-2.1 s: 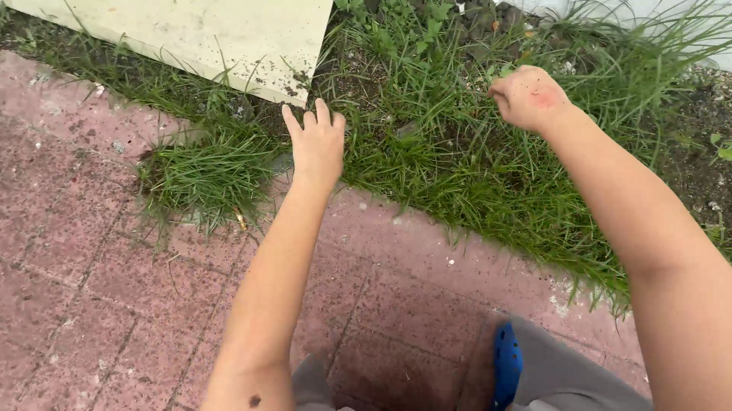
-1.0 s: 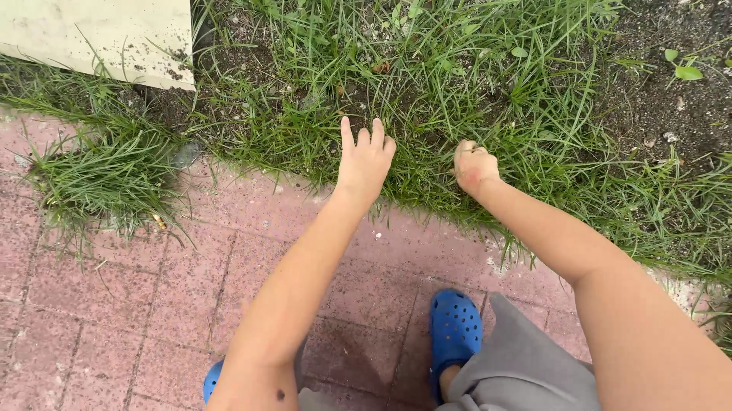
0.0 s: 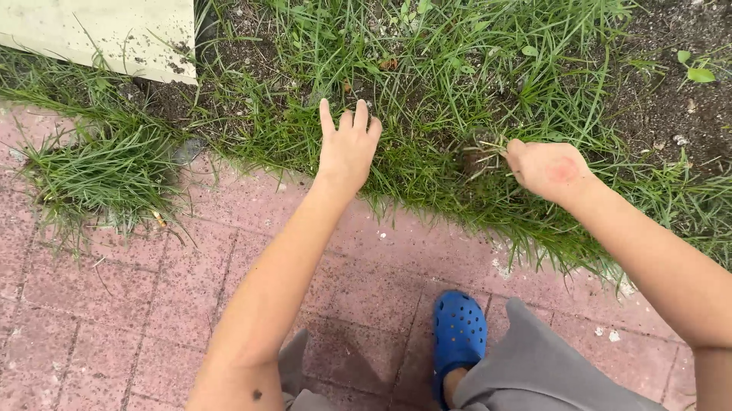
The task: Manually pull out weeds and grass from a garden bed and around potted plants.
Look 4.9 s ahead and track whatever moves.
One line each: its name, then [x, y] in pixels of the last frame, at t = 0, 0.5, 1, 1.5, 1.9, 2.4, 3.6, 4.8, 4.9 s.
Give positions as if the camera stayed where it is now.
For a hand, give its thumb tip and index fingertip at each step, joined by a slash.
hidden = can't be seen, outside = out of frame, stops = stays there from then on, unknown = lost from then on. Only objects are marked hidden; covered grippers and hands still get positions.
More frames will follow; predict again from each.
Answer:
grass clump with soil on its roots: [489, 158] [507, 117] [463, 114] [181, 133] [14, 155] [25, 172] hidden hidden hidden
thin grass sprig: hidden hidden hidden hidden hidden hidden hidden [308, 107] [272, 94]
left hand: [357, 151]/[371, 118] [366, 148]/[383, 115] [325, 148]/[335, 111] [122, 174]/[105, 140] [10, 226]/outside [93, 174]/[66, 138] [252, 136]/[250, 99] [212, 137]/[205, 98] [181, 133]/[166, 93]
right hand: [512, 166]/[515, 162] [517, 125]/[520, 130] [469, 121]/[474, 118] [213, 122]/[228, 116] [56, 144]/[71, 132] [203, 163]/[167, 126] [342, 171]/[343, 142] [310, 121]/[327, 129] [275, 113]/[296, 123]

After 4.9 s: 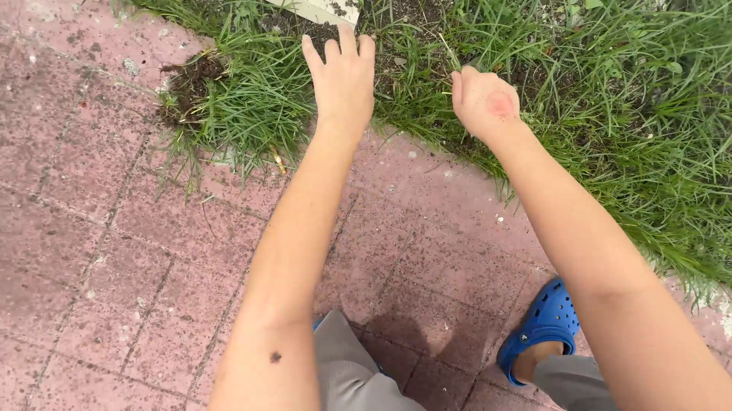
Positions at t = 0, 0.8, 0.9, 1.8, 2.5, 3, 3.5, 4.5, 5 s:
grass clump with soil on its roots: hidden hidden hidden [460, 120] [461, 129] [460, 129] [491, 112] [485, 74] [490, 84]
left hand: [351, 81]/[358, 36] [265, 100]/[257, 55] [306, 99]/[302, 56] [393, 100]/[400, 65] [392, 97]/[399, 62] [392, 90]/[400, 54] [404, 102]/[417, 63] [412, 101]/[433, 54] [405, 99]/[425, 52]
right hand: [452, 79]/[463, 93] [428, 60]/[426, 43] [484, 76]/[489, 63] [456, 118]/[463, 102] [458, 129]/[461, 124] [458, 131]/[459, 132] [514, 120]/[516, 120] [501, 99]/[504, 96] [511, 100]/[510, 101]

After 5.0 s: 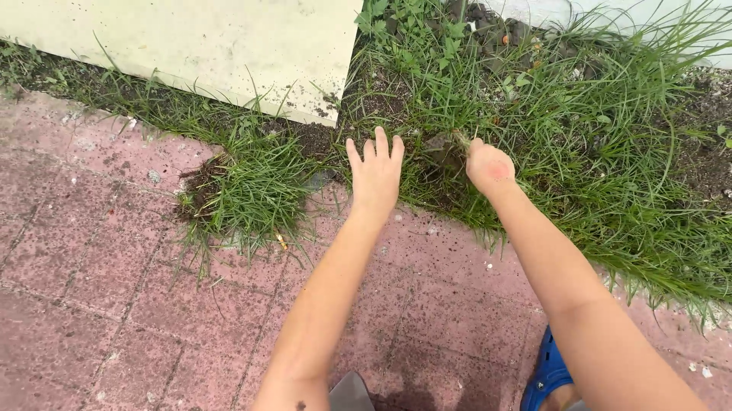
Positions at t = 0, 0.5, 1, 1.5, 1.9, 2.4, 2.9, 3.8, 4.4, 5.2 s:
grass clump with soil on its roots: [454, 150] [393, 144] hidden hidden hidden hidden hidden hidden hidden hidden
small grass tuft with roots: hidden hidden hidden hidden hidden [605, 211] [596, 229] [644, 202] [400, 140] hidden
left hand: [382, 171]/[392, 135] [337, 176]/[334, 136] [223, 199]/[179, 167] [360, 180]/[358, 133] [469, 179]/[489, 144] [564, 191]/[589, 160] [565, 198]/[590, 165] [574, 193]/[600, 165] [328, 167]/[320, 128] [297, 169]/[279, 132]
right hand: [474, 160]/[475, 161] [409, 149]/[412, 147] [274, 188]/[268, 142] [504, 163]/[502, 150] [658, 195]/[660, 187] [591, 228]/[589, 206] [593, 231]/[588, 234] [656, 214]/[653, 216] [426, 146]/[424, 144] [387, 146]/[382, 111]

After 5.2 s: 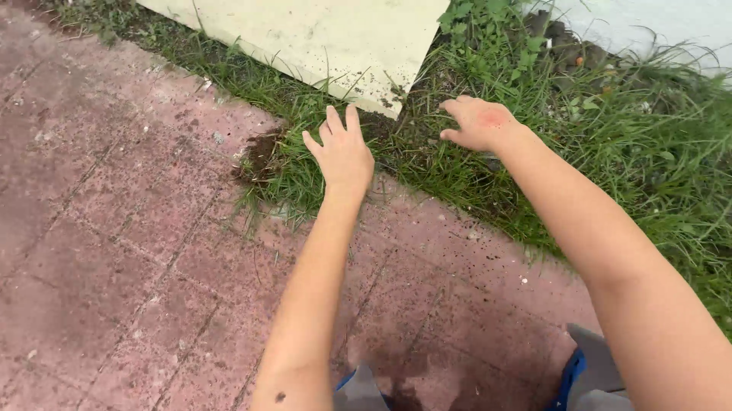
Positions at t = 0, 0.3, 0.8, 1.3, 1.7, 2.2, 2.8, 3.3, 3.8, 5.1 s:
handful of grass blades: hidden hidden hidden hidden [596, 292] [608, 296] [622, 304] [629, 322] [616, 329] outside
left hand: [354, 147]/[346, 108] [460, 162]/[476, 123] [543, 197]/[581, 165] [606, 232]/[639, 201] [609, 262]/[630, 229] [608, 275]/[633, 246] [612, 270]/[642, 243] [622, 266]/[650, 240] [624, 270]/[650, 242] [714, 307]/outside
right hand: [444, 140]/[444, 106] [602, 202]/[607, 184] [716, 286]/[703, 275] [664, 278]/[677, 291] [595, 300]/[593, 301] [609, 301]/[610, 306] [619, 303]/[618, 309] [628, 319]/[625, 319] [611, 323]/[607, 322] outside

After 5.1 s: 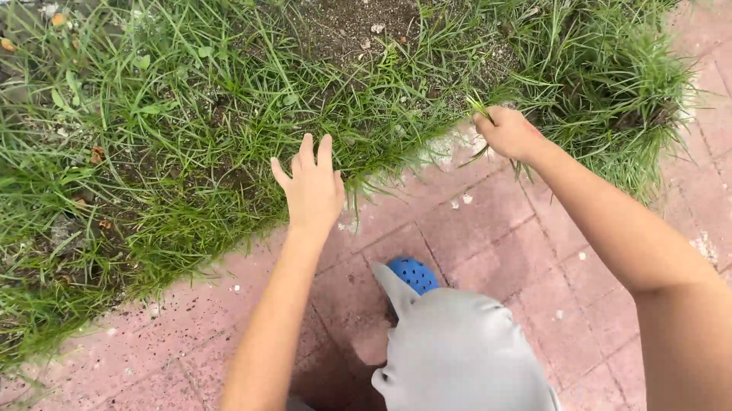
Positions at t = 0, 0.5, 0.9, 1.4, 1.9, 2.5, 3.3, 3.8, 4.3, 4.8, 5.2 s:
handful of grass blades: [483, 114] [566, 66] [651, 67] hidden hidden hidden hidden hidden hidden hidden hidden
left hand: [337, 175]/[326, 135] [492, 80]/[525, 31] [527, 98]/[561, 58] [385, 116]/[392, 63] outside unknown
right hand: [474, 120]/[484, 130] [570, 69]/[578, 74] [636, 108]/[701, 52] [562, 35]/[556, 20] [194, 118]/[165, 105] unknown

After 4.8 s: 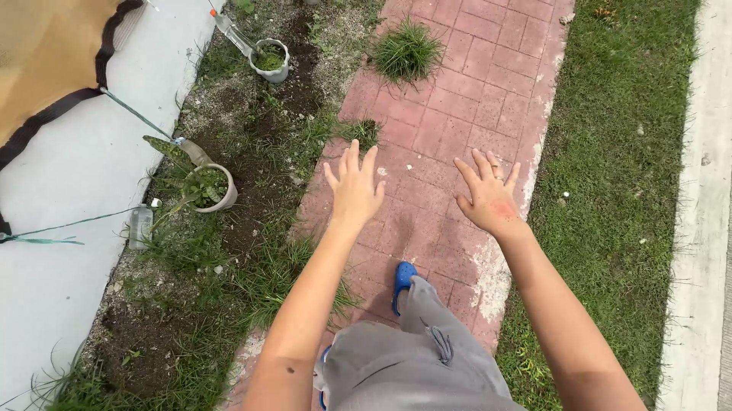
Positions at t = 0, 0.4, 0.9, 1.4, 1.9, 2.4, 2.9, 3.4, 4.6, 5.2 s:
long-leaved weed with root: hidden hidden hidden hidden hidden hidden hidden hidden [261, 87] [232, 74]
left hand: [380, 182]/[370, 147] [340, 105]/[316, 74] [305, 11]/outside outside outside outside [222, 17]/[200, 19] [242, 84]/[226, 83] [245, 87]/[230, 84] [245, 92]/[229, 87]
right hand: [456, 197]/[456, 160] [430, 87]/[420, 53] outside outside outside outside outside [249, 54]/[245, 58] [266, 83]/[269, 80] [242, 73]/[247, 70]

